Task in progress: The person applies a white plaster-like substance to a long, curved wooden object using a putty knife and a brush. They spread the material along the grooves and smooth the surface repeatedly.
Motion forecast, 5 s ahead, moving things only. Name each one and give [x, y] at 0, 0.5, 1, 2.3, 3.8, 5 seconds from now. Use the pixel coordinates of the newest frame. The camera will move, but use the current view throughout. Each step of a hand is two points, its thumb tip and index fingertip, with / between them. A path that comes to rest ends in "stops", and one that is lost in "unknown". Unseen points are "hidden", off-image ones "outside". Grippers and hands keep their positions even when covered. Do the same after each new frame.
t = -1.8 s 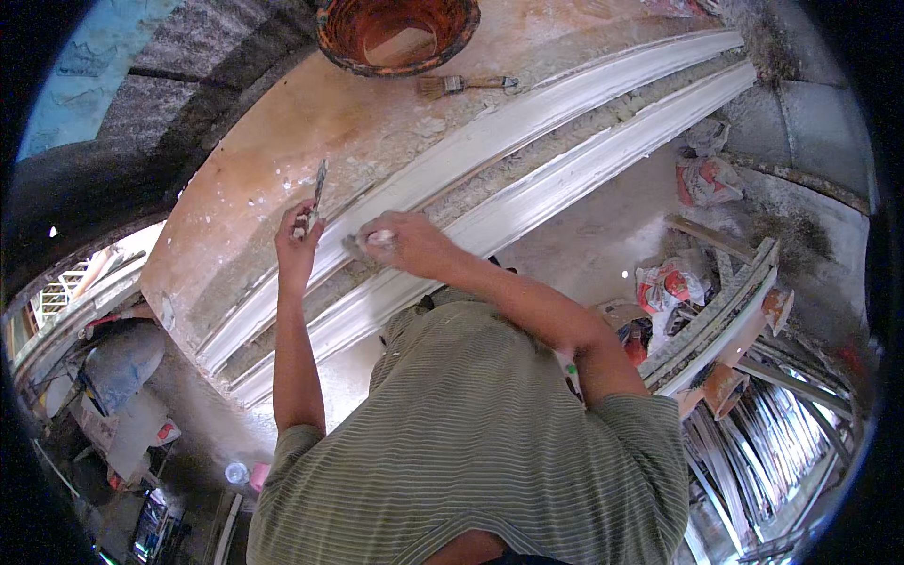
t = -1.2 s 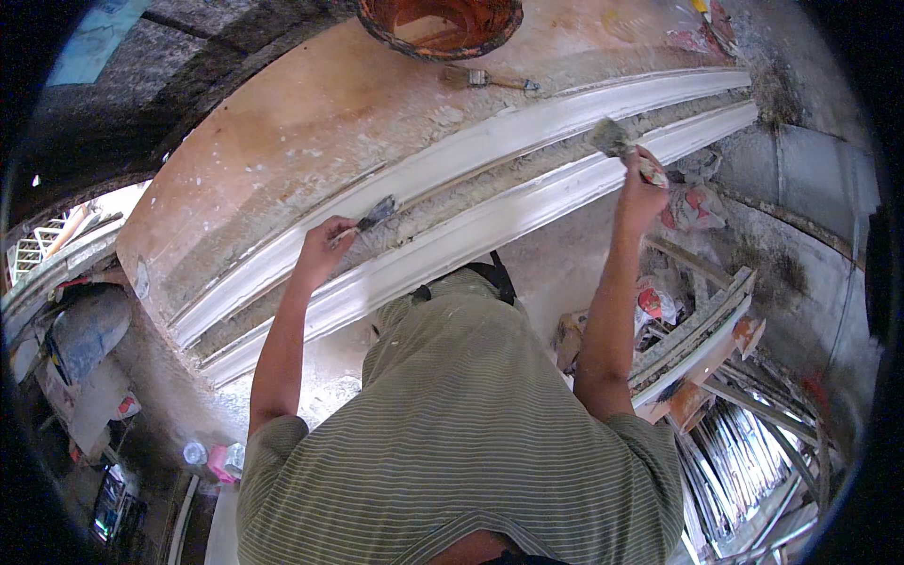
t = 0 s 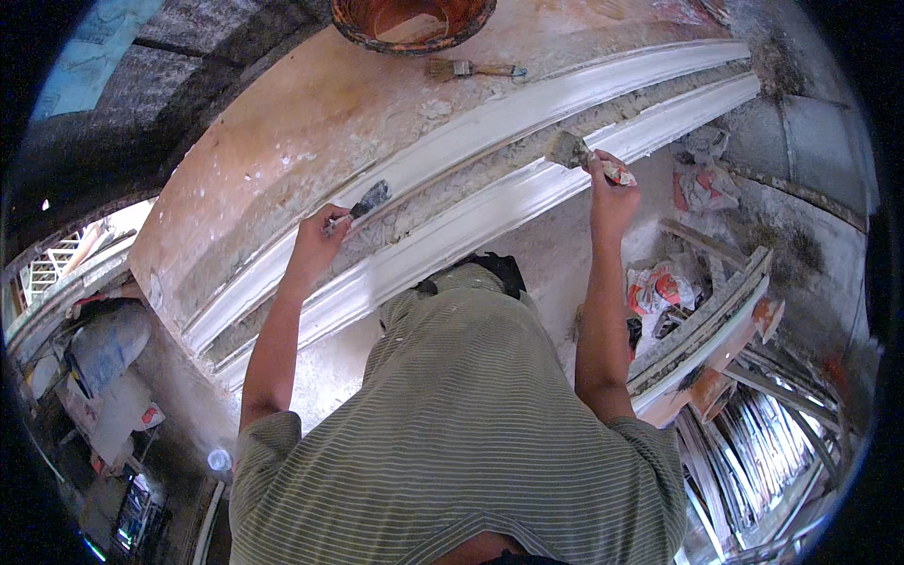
metal putty knife: [360, 209] [378, 195] [365, 207] [299, 188] [374, 158] [462, 120]
plaster-caked paintbrush: [586, 158] [553, 155] [540, 154] [384, 209] [614, 174] [641, 153]
left hand: [350, 219]/[347, 209] [365, 205]/[362, 194] [356, 218]/[352, 208] [302, 208]/[300, 203] [366, 172]/[371, 164] [450, 135]/[450, 125]
right hand: [594, 157]/[597, 153] [558, 156]/[563, 153] [546, 154]/[549, 149] [394, 215]/[388, 206] [615, 182]/[620, 172] [642, 158]/[644, 150]

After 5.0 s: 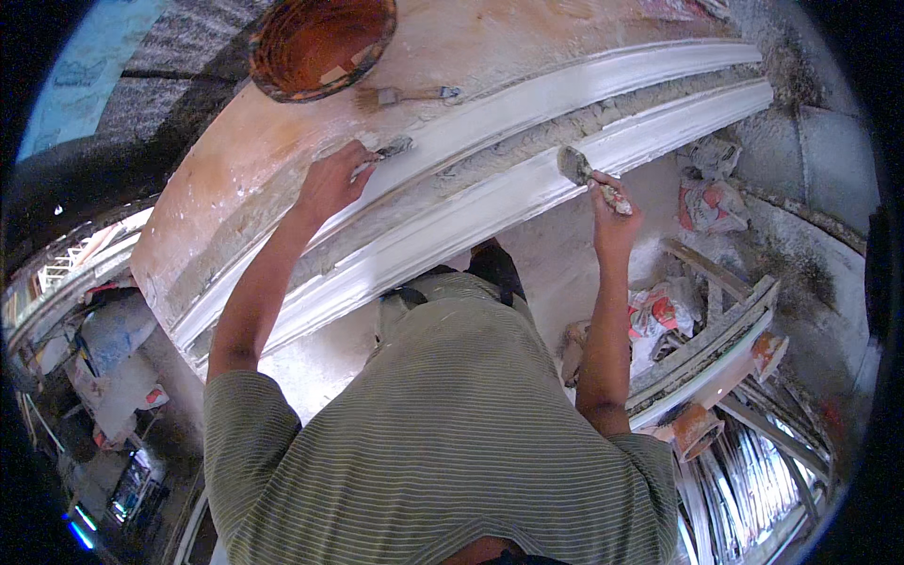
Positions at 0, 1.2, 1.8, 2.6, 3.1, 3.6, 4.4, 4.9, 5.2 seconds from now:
metal putty knife: [384, 153] [357, 167] [384, 149] [424, 125] [465, 116] [503, 93] [565, 66] [582, 72] [461, 210]
plaster-caked paintbrush: [592, 179] [583, 164] [581, 184] [573, 191] [558, 184] [565, 210] [623, 173] [615, 86] [655, 49]
left hand: [370, 170]/[373, 158] [345, 181]/[347, 173] [373, 165]/[376, 154] [409, 139]/[410, 131] [450, 131]/[450, 121] [491, 103]/[488, 96] [560, 75]/[549, 73] [580, 84]/[574, 91] [467, 220]/[466, 223]
right hand: [593, 186]/[596, 176] [586, 170]/[590, 160] [583, 192]/[587, 182] [576, 201]/[581, 188] [560, 192]/[563, 182] [565, 217]/[569, 208] [625, 183]/[626, 172] [615, 88]/[614, 80] [658, 53]/[659, 48]

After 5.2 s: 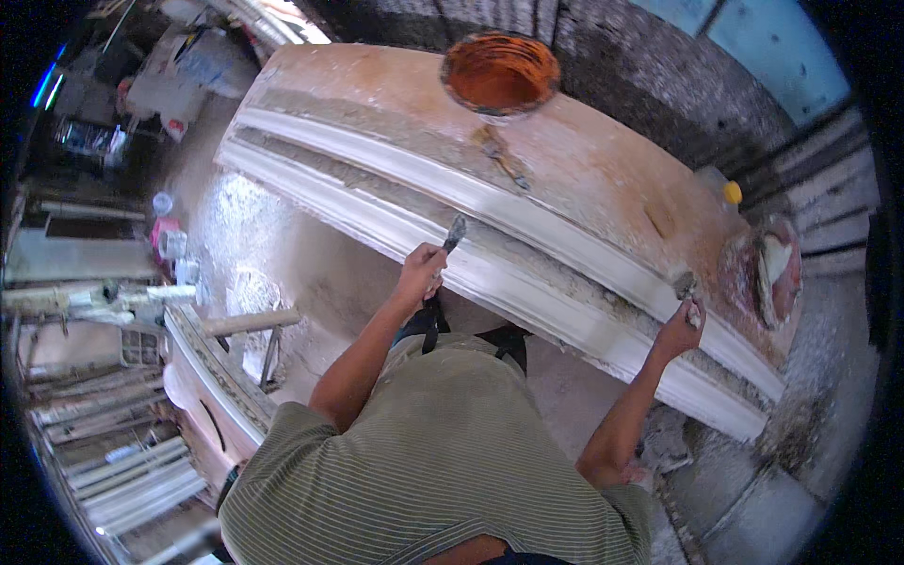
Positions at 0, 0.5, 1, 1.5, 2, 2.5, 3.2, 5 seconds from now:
metal putty knife: [449, 244] [328, 238] [268, 232] [215, 199] [225, 137] [248, 137] [244, 134] [332, 178]
plaster-caked paintbrush: [689, 297] [434, 201] [331, 164] [240, 153] [264, 138] [259, 202] [260, 237] [286, 285]
left hand: [445, 252]/[443, 256] [324, 248]/[327, 249] [265, 240]/[270, 243] [212, 205]/[215, 209] [218, 143]/[222, 143] [242, 137]/[247, 138] [238, 133]/[242, 133] [322, 176]/[333, 174]
right hand: [688, 300]/[694, 299] [437, 204]/[440, 196] [332, 166]/[334, 161] [241, 153]/[242, 150] [264, 138]/[268, 136] [256, 204]/[262, 205] [257, 240]/[263, 242] [281, 288]/[288, 290]

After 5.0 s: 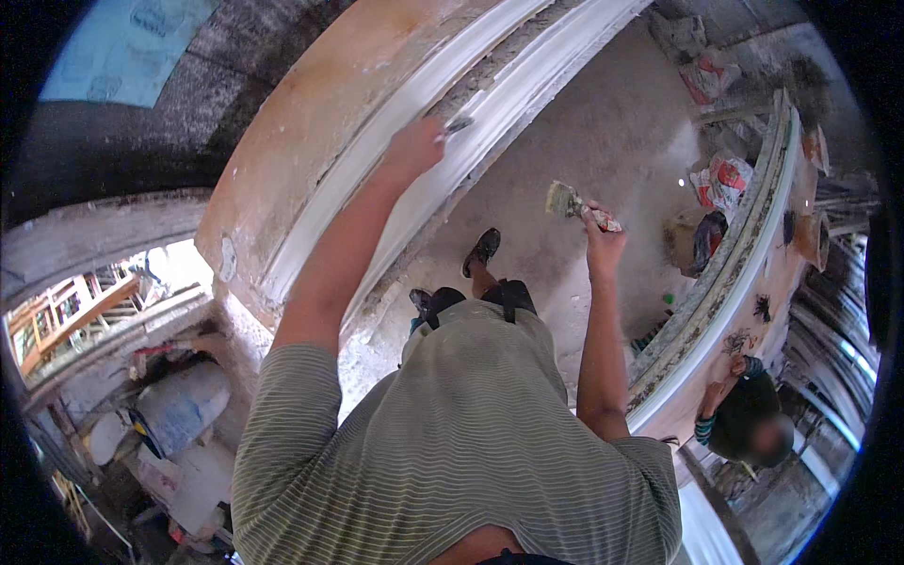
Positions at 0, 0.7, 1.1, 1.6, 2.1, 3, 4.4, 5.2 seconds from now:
metal putty knife: [452, 129] [447, 123] [419, 121] [335, 245] [413, 159] [423, 149] [438, 129] [396, 153]
plaster-caked paintbrush: [581, 208] [597, 220] [584, 232] [548, 230] [536, 222] [581, 179] [583, 155] [539, 128]
left hand: [443, 142]/[443, 131] [442, 134]/[439, 124] [424, 133]/[419, 119] [330, 262]/[331, 253] [409, 174]/[405, 170] [425, 159]/[412, 153] [437, 145]/[423, 133] [402, 163]/[397, 169]
right hand: [586, 211]/[587, 207] [602, 223]/[602, 220] [589, 235]/[591, 230] [553, 232]/[556, 227] [539, 222]/[540, 217] [586, 179]/[586, 175] [590, 155]/[589, 152] [540, 130]/[540, 122]

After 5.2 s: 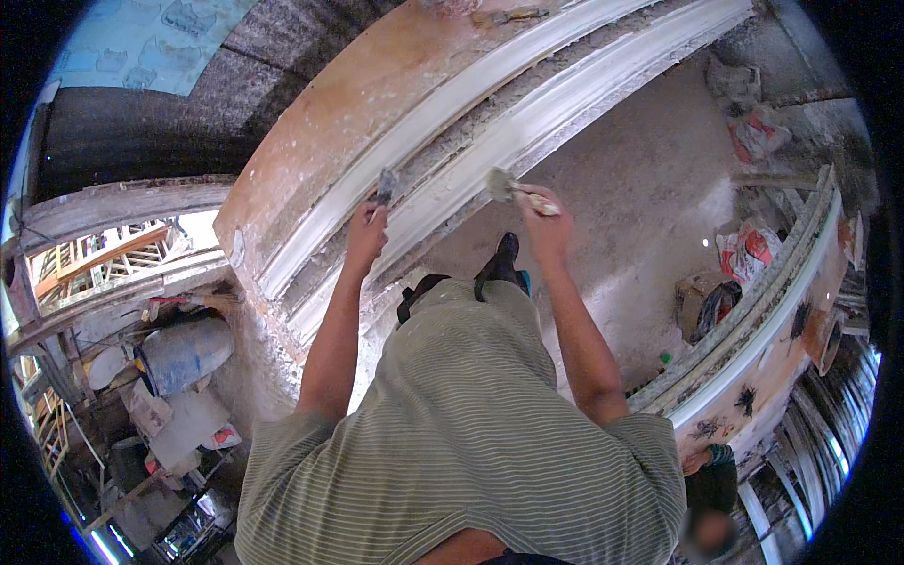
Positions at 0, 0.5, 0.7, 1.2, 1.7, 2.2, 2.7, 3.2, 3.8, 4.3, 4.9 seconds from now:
metal putty knife: [383, 196] [420, 185] [450, 158] [460, 140] [296, 255] [273, 329] [307, 350] [307, 344] [312, 343] [353, 300] [357, 292]
plaster-caked paintbrush: [520, 194] [535, 109] [534, 128] [568, 165] [419, 221] [346, 266] [352, 281] [385, 305] [412, 306] [437, 314] [389, 295]
left hand: [385, 208]/[382, 211] [420, 198]/[415, 202] [450, 168]/[442, 169] [457, 152]/[449, 154] [296, 265]/[300, 265] [275, 339]/[278, 338] [302, 362]/[303, 355] [303, 355]/[302, 349] [305, 357]/[306, 349] [344, 316]/[342, 306] [353, 306]/[348, 299]
right hand: [520, 197]/[523, 188] [532, 112]/[536, 107] [541, 126]/[544, 122] [573, 169]/[575, 165] [423, 226]/[425, 217] [348, 275]/[347, 266] [355, 286]/[347, 278] [387, 309]/[389, 301] [416, 313]/[416, 305] [441, 320]/[443, 311] [394, 295]/[396, 291]

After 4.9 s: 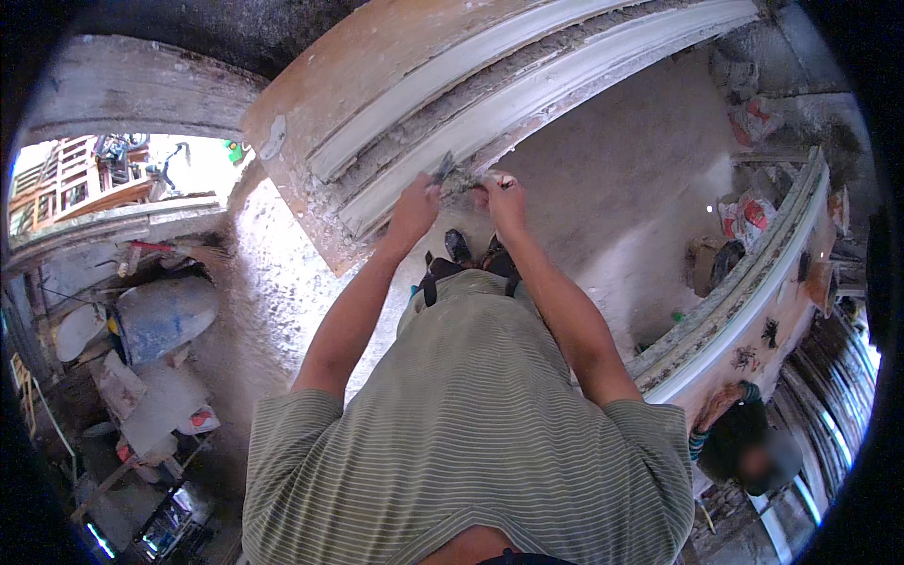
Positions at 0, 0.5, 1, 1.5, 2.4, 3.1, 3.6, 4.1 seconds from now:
metal putty knife: [439, 175] [453, 165] [449, 165] [479, 144] [402, 218] [532, 118] [487, 138] [522, 121]
plaster-caked paintbrush: [477, 181] [496, 165] [540, 142] [555, 133] [572, 147] [587, 142] [594, 121] [592, 108]
left hand: [433, 190]/[424, 185] [449, 181]/[439, 172] [449, 179]/[439, 171] [484, 155]/[472, 148] [396, 232]/[394, 218] [520, 133]/[515, 125] [493, 144]/[484, 141] [529, 126]/[516, 122]
right hand: [485, 180]/[484, 178] [504, 162]/[504, 159] [550, 140]/[547, 138] [567, 133]/[566, 131] [585, 148]/[583, 145] [598, 145]/[595, 140] [601, 121]/[598, 118] [599, 107]/[596, 105]

